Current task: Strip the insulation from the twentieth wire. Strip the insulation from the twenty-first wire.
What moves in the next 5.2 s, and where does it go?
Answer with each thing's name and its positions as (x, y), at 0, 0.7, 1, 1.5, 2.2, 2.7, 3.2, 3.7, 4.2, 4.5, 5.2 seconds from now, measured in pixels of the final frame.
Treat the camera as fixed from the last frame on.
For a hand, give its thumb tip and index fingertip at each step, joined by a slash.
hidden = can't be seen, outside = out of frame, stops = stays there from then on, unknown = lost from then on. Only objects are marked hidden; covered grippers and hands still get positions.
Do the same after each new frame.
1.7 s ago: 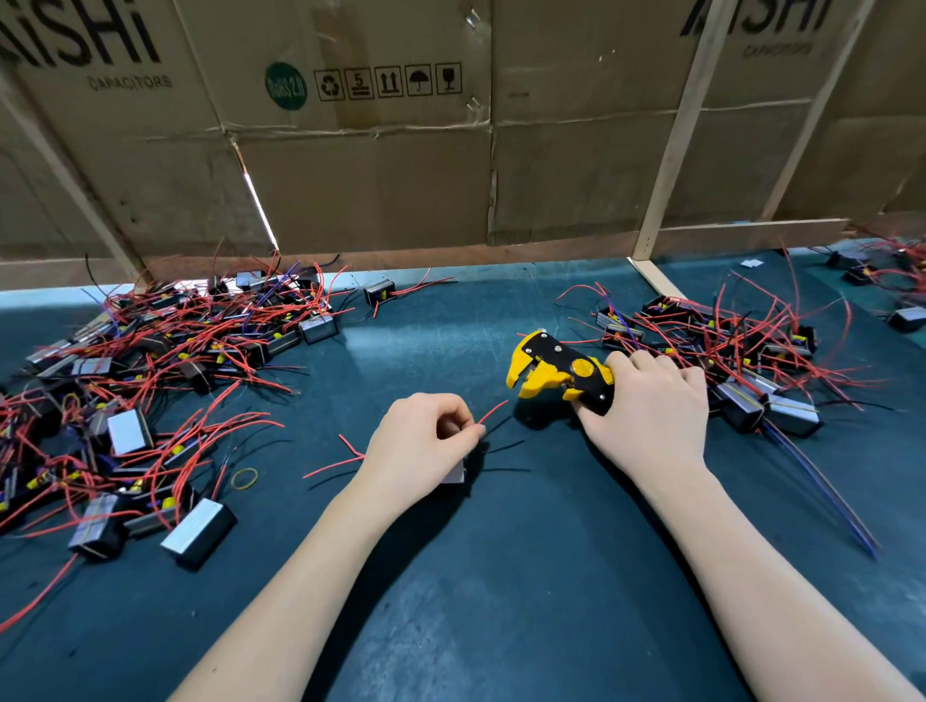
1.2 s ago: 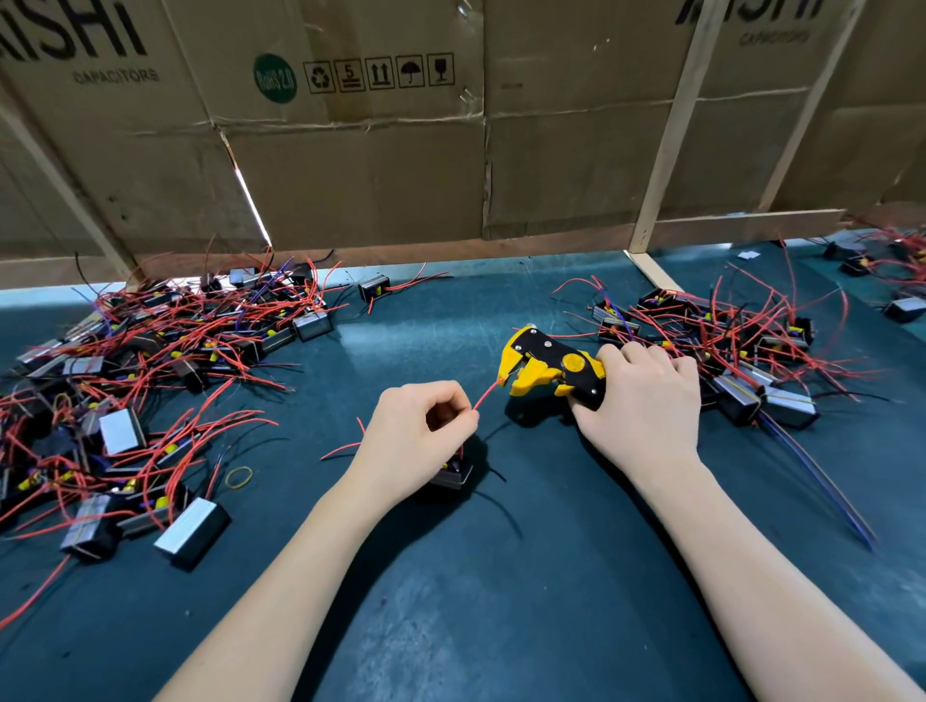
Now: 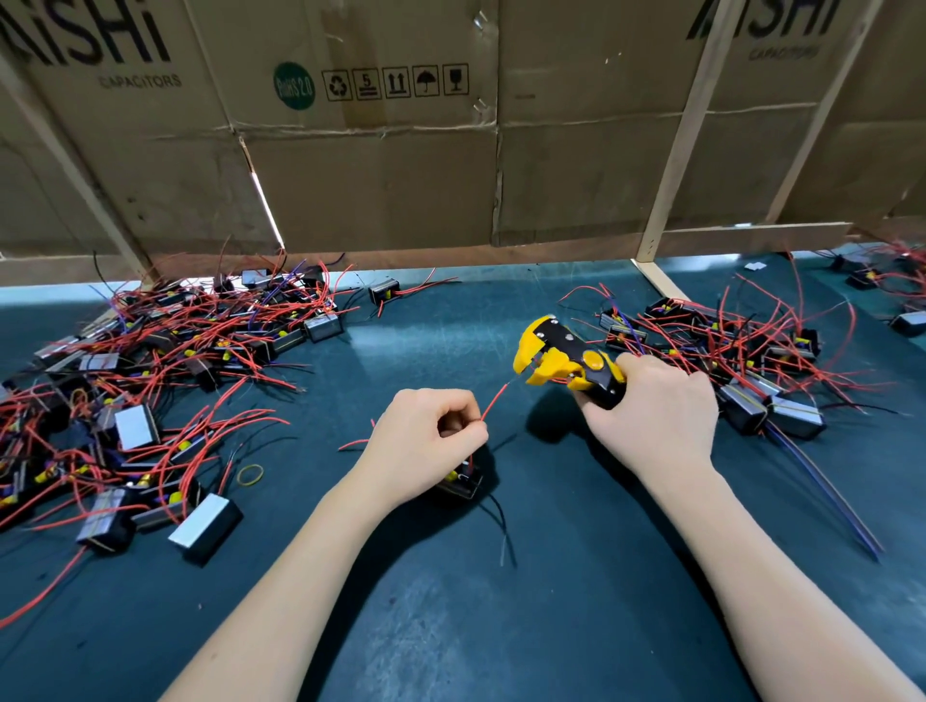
yellow and black wire stripper: (570, 362) (568, 364) (519, 413) (606, 333) (550, 370) (588, 335) (561, 351) (582, 340) (569, 355) (566, 361) (563, 362)
black module with red wires: (462, 481) (562, 418) (577, 409) (606, 391) (650, 364) stops
black module with red wires: hidden hidden hidden (472, 403) (491, 432) (468, 427) (482, 427) (493, 451) (444, 454) (432, 467) hidden
left hand: (477, 430)/(470, 444) (289, 383)/(270, 345) (276, 393)/(278, 384) (427, 359)/(436, 364) (443, 366)/(417, 375) (400, 377)/(368, 358) (472, 402)/(405, 339) (474, 401)/(433, 322) (451, 383)/(438, 358) (468, 378)/(492, 410) (490, 398)/(495, 438)
right hand: (581, 387)/(619, 395) (570, 393)/(594, 381) (553, 436)/(559, 409) (595, 360)/(615, 360) (523, 404)/(538, 409) (554, 362)/(559, 379) (541, 374)/(561, 397) (550, 362)/(554, 379) (563, 375)/(600, 395) (564, 383)/(613, 400) (570, 391)/(617, 394)

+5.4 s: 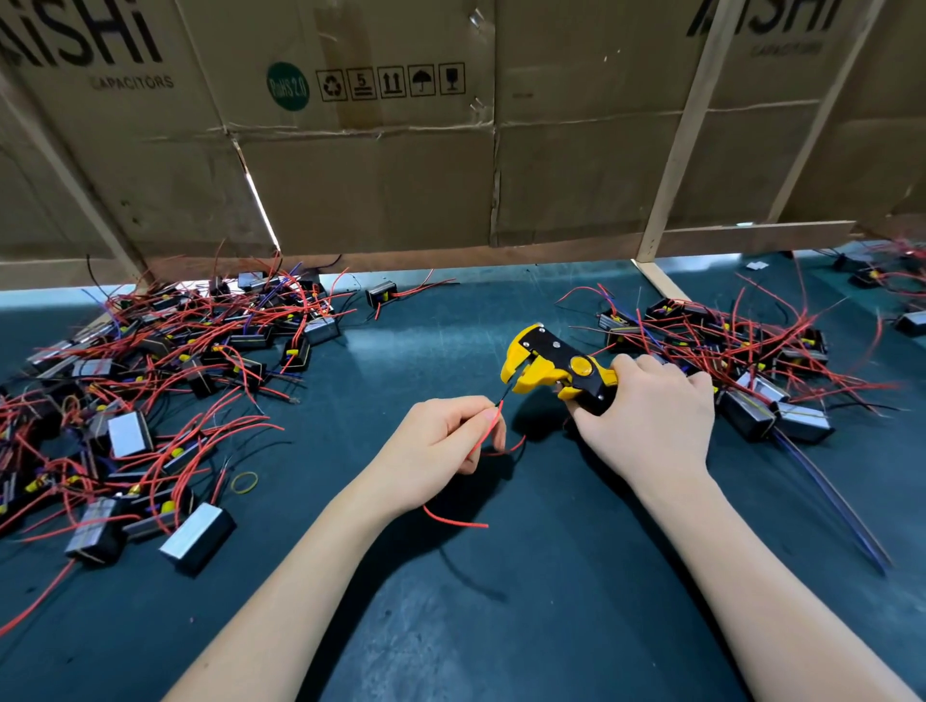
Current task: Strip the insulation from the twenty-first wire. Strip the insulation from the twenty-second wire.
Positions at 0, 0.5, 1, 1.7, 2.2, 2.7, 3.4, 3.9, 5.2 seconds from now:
yellow and black wire stripper: (558, 366) (559, 364) (593, 343) (572, 363) (562, 368) (561, 372) (557, 367) (608, 336) (532, 430)
black module with red wires: hidden hidden hidden (436, 459) (439, 469) (428, 469) (428, 476) (509, 477) hidden
left hand: (492, 409)/(495, 450) (495, 416)/(496, 442) (448, 421)/(449, 402) (477, 407)/(480, 410) (483, 416)/(487, 421) (469, 410)/(473, 416) (477, 415)/(478, 424) (490, 430)/(502, 405) (407, 396)/(412, 396)
right hand: (568, 399)/(617, 397) (565, 395)/(612, 398) (589, 375)/(636, 385) (581, 393)/(630, 381) (577, 401)/(623, 380) (574, 404)/(617, 382) (572, 398)/(610, 399) (610, 366)/(646, 376) (531, 462)/(564, 435)

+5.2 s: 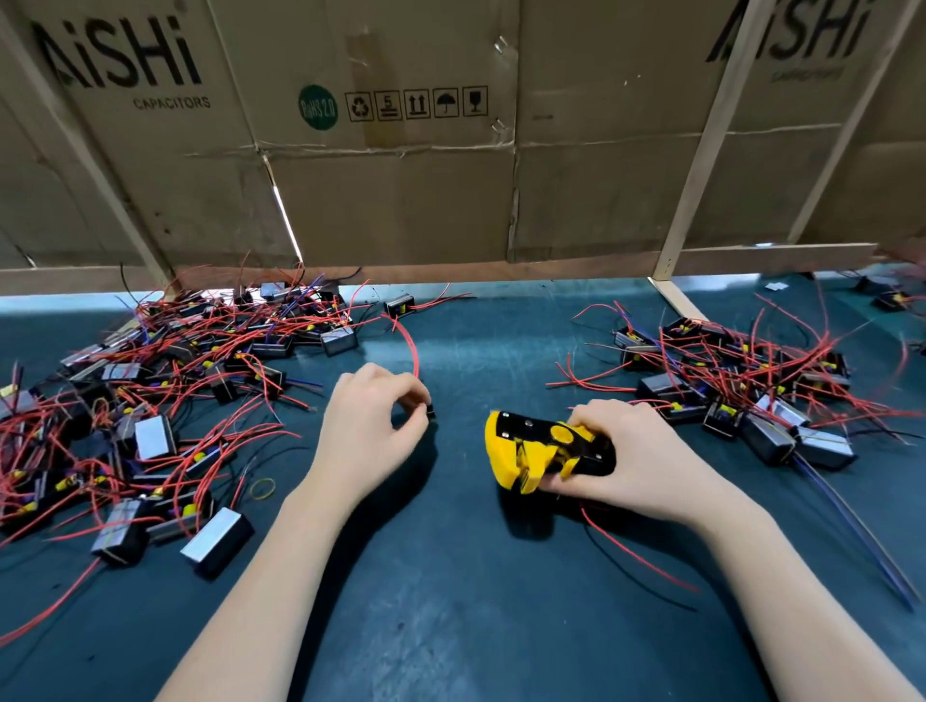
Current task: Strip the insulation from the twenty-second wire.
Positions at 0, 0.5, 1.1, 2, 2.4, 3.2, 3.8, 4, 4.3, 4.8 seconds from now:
yellow and black wire stripper: (547, 447) (582, 384) (656, 335) (655, 348) (618, 363) (569, 384) (558, 396) (571, 381) (578, 389) (563, 400)
black module with red wires: (424, 412) (425, 409) (438, 463) (474, 450) (476, 450) (480, 465) (480, 481) (478, 478) (474, 465) (474, 471)
left hand: (423, 409)/(428, 409) (422, 405)/(432, 392) (455, 411)/(451, 417) (469, 432)/(472, 434) (489, 432)/(495, 434) (494, 422)/(490, 435) (496, 430)/(492, 446) (490, 428)/(484, 442) (476, 429)/(486, 429) (493, 439)/(485, 450)
right hand: (547, 479)/(579, 453) (578, 414)/(629, 395) (628, 357)/(657, 379) (607, 358)/(582, 401) (567, 403)/(561, 430) (594, 423)/(634, 399) (581, 427)/(617, 427) (588, 413)/(630, 405) (589, 418)/(634, 408) (581, 429)/(623, 414)

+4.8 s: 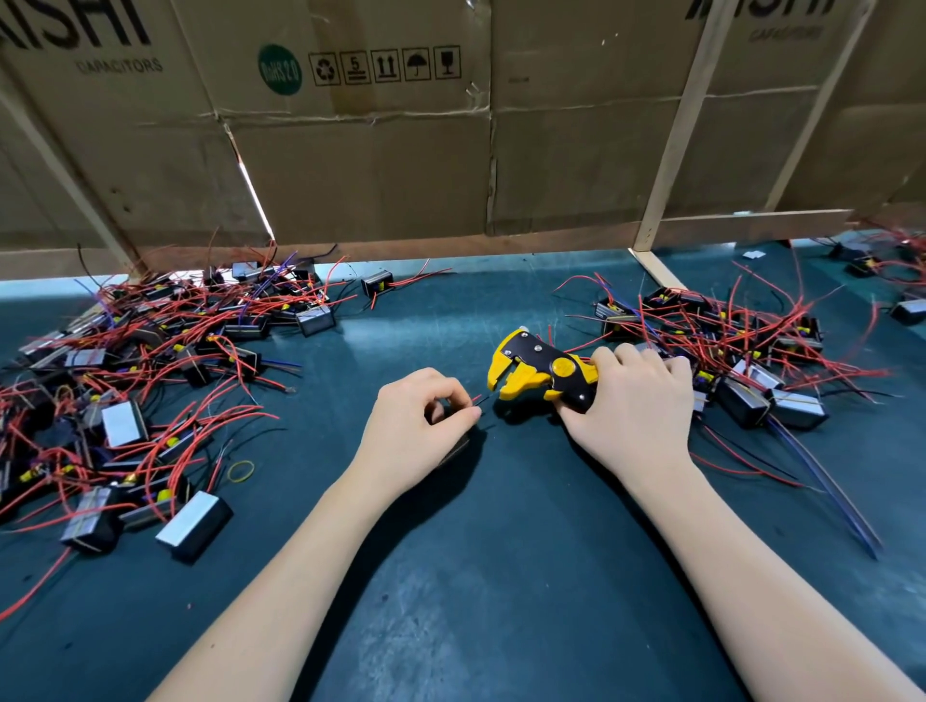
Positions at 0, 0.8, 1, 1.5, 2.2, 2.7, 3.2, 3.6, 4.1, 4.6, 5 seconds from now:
yellow and black wire stripper: (544, 372) (536, 372) (536, 372) (549, 363) (531, 375) (528, 380) (526, 380) (512, 368) (500, 366) (510, 366) (513, 365)
black module with red wires: (456, 444) (457, 446) (462, 446) (464, 451) (466, 459) (458, 456) (457, 457) (459, 452) (453, 445) (448, 450) (427, 440)
left hand: (475, 412)/(466, 423) (476, 409)/(470, 422) (479, 408)/(473, 420) (464, 394)/(459, 410) (480, 412)/(468, 434) (478, 407)/(465, 429) (479, 408)/(461, 434) (470, 370)/(468, 400) (456, 357)/(452, 398) (456, 403)/(463, 415) (451, 398)/(462, 412)
right hand: (562, 400)/(603, 384) (554, 403)/(595, 391) (552, 400)/(594, 388) (563, 392)/(607, 382) (555, 401)/(590, 382) (549, 409)/(584, 410) (547, 412)/(582, 408) (510, 413)/(550, 375) (534, 409)/(574, 369) (536, 397)/(587, 371) (540, 396)/(588, 370)

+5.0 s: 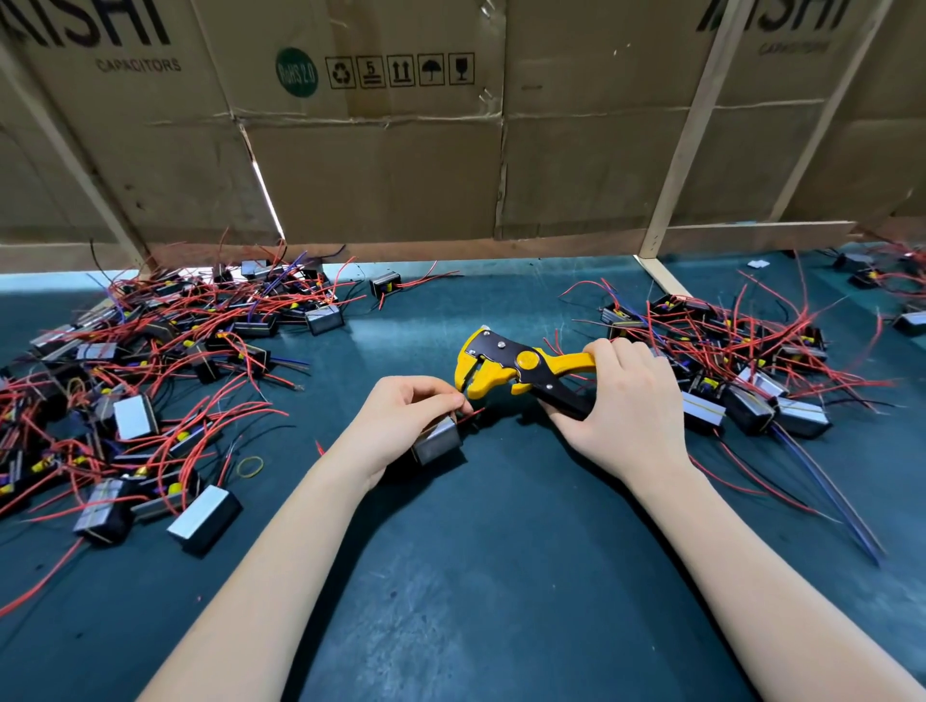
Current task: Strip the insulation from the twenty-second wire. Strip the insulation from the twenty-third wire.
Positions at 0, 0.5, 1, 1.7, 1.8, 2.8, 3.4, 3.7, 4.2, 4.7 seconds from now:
yellow and black wire stripper: (521, 368) (522, 366) (585, 316) (493, 416) (500, 404) (555, 351) (665, 272) (673, 277) (644, 282) (614, 291)
black module with red wires: (435, 440) (433, 443) (552, 384) hidden hidden hidden (597, 395) stops
black module with red wires: hidden hidden hidden hidden hidden hidden hidden (426, 399) (449, 411) hidden
black module with red wires: hidden hidden hidden hidden hidden hidden hidden (425, 339) (527, 394) (372, 368)
left hand: (460, 399)/(470, 413) (461, 402)/(470, 417) (513, 407)/(515, 341) (294, 383)/(266, 346) (288, 374)/(257, 350) (283, 369)/(253, 356) (307, 362)/(292, 357) (440, 410)/(438, 384) (481, 412)/(477, 387) (297, 383)/(279, 337)
right hand: (547, 399)/(595, 374) (555, 410)/(599, 398) (587, 357)/(651, 335) (509, 448)/(528, 395) (513, 438)/(535, 385) (553, 387)/(599, 368) (625, 311)/(607, 337) (641, 312)/(603, 339) (607, 321)/(593, 341) (588, 335)/(571, 346)

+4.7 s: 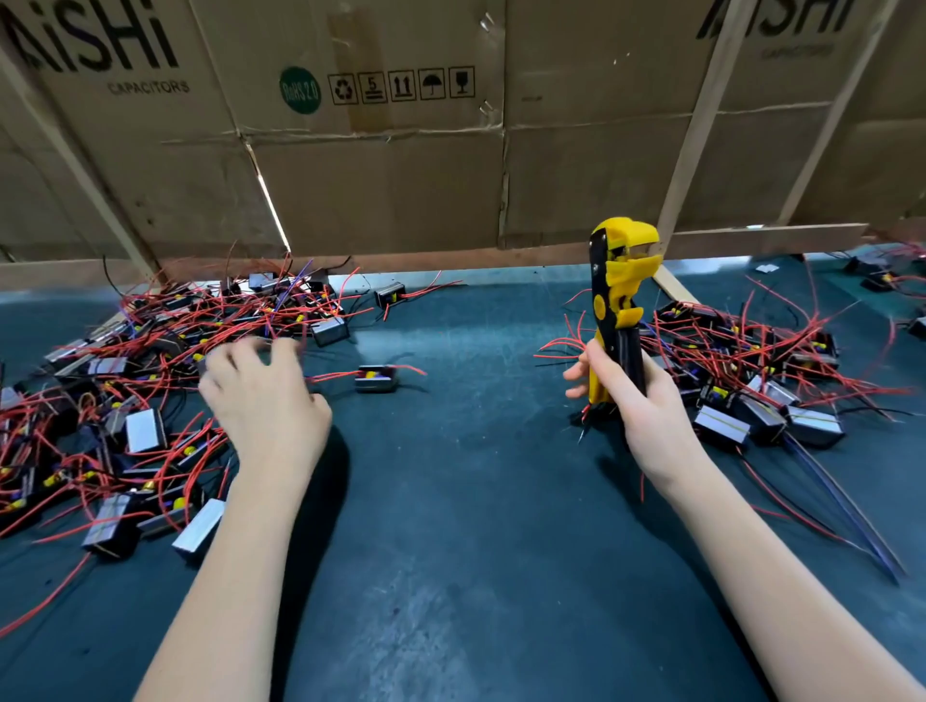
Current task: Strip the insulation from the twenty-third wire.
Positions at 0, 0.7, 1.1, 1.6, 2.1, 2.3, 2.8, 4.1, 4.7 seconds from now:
yellow and black wire stripper: (616, 301) (610, 300) (556, 339) (540, 362) (523, 367) (519, 374) (538, 357) stops
black module with red wires: (376, 379) (362, 334) (417, 402) (435, 427) (439, 426) (437, 426) (448, 431) (450, 436) (452, 438)
left hand: (303, 395)/(285, 350) (370, 357)/(361, 332) (439, 390)/(443, 382) (451, 392)/(454, 401) (453, 398)/(456, 416) (452, 402)/(456, 418) (445, 415)/(452, 399) (456, 402)/(462, 419) (459, 403)/(463, 422)
right hand: (590, 347)/(575, 357) (579, 348)/(573, 364) (557, 386)/(599, 362) (560, 392)/(621, 369) (556, 400)/(602, 377) (558, 408)/(599, 388) (557, 386)/(614, 364) (559, 389)/(609, 378) (561, 386)/(614, 364)

